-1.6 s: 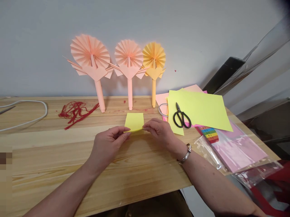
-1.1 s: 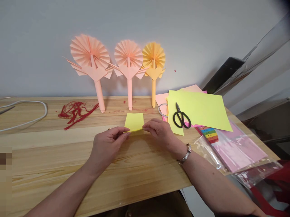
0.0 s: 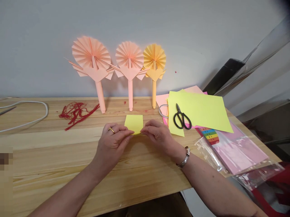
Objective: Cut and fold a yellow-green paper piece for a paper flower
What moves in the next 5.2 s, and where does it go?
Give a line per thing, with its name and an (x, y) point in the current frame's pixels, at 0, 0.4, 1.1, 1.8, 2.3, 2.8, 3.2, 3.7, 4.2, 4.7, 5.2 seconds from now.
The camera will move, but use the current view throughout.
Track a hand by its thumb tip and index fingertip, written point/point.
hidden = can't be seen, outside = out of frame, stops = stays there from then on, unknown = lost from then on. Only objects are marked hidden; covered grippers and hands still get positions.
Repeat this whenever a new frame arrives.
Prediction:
small yellow-green paper strip: (134, 124) (134, 125) (133, 125) (134, 126) (134, 126) (133, 126) (135, 124) (135, 124) (135, 124) (135, 126) (137, 137)
left hand: (130, 135)/(134, 133) (130, 135)/(134, 134) (131, 136)/(135, 135) (131, 138)/(136, 137) (132, 137)/(136, 137) (132, 137)/(136, 136) (130, 135)/(133, 133) (128, 133)/(131, 130) (128, 132)/(131, 131) (132, 135)/(131, 136) (132, 137)/(130, 138)
right hand: (145, 131)/(140, 133) (146, 131)/(140, 134) (145, 133)/(140, 136) (143, 135)/(139, 138) (141, 137)/(137, 134) (143, 134)/(140, 137) (145, 129)/(143, 133) (146, 128)/(144, 131) (146, 128)/(144, 131) (147, 127)/(144, 131) (144, 131)/(143, 131)

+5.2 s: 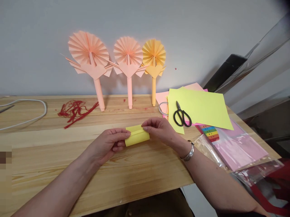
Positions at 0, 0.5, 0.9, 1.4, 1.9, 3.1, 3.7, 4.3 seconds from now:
left hand: (132, 135)/(129, 136) (131, 134)/(132, 134) (130, 130)/(131, 135) (131, 131)/(131, 135) (132, 133)/(134, 139) (133, 135)/(135, 134) stops
right hand: (143, 128)/(143, 128) (145, 127)/(144, 127) (146, 125)/(145, 125) (144, 122)/(144, 130) (140, 133)/(144, 138) (140, 132)/(141, 135) stops

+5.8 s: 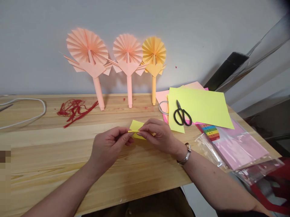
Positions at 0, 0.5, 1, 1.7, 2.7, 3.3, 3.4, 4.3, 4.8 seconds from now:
small yellow-green paper strip: (137, 130) (138, 130) (139, 133) (138, 134) (136, 137) stops
left hand: (131, 133)/(132, 134) (133, 135)/(132, 134) (134, 136)/(136, 136) (135, 138)/(138, 136) (132, 132)/(129, 138) (133, 133)/(132, 140) (133, 134)/(133, 138) (134, 135)/(135, 134) (135, 135)/(137, 134)
right hand: (140, 133)/(139, 134) (140, 132)/(140, 135) (139, 135)/(141, 139) (139, 136)/(140, 139) (141, 126)/(143, 132) (138, 136)/(136, 134) (139, 135)/(136, 133) stops

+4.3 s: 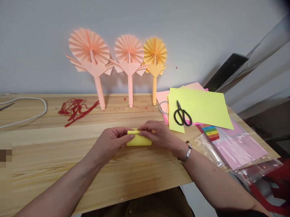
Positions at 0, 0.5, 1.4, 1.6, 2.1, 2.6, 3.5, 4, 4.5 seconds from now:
small yellow-green paper strip: (138, 137) (138, 137) (133, 126) (133, 126) (133, 125) (134, 124) (133, 125) (134, 126) (134, 128)
right hand: (140, 132)/(137, 132) (140, 133)/(137, 132) (142, 131)/(139, 132) (143, 130)/(138, 132) stops

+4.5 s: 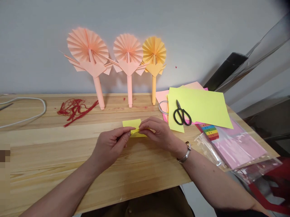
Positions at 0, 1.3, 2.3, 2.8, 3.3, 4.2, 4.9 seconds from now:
small yellow-green paper strip: (134, 128) (138, 136) (138, 136) (139, 136) (139, 135) (136, 129) (137, 129)
left hand: (129, 134)/(135, 130) (134, 135)/(131, 144) (135, 135)/(135, 139) (133, 136)/(136, 135) (138, 135)/(137, 135) (126, 126)/(126, 125) (130, 130)/(130, 128)
right hand: (143, 129)/(140, 132) (142, 133)/(141, 137) (142, 134)/(141, 138) (142, 133)/(141, 137) (143, 133)/(140, 136) (139, 128)/(139, 125) (139, 128)/(141, 130)

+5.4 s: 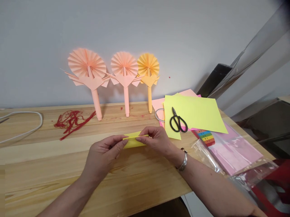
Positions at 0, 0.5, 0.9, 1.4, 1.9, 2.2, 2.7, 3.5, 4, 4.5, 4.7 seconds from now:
left hand: (127, 141)/(127, 138) (128, 142)/(128, 139) (127, 143)/(133, 138) (129, 144)/(131, 141) (129, 143)/(130, 141) (127, 143)/(129, 140) (127, 143)/(129, 140) (128, 143)/(129, 142) (133, 146)/(133, 141) (133, 146)/(133, 148) (132, 145)/(133, 148)
right hand: (137, 138)/(140, 141) (137, 139)/(140, 140) (137, 140)/(141, 142) (136, 141)/(140, 142) (136, 142)/(140, 143) (134, 144)/(137, 142) (135, 142)/(137, 143) (135, 145)/(135, 139) (137, 141)/(140, 145) stops

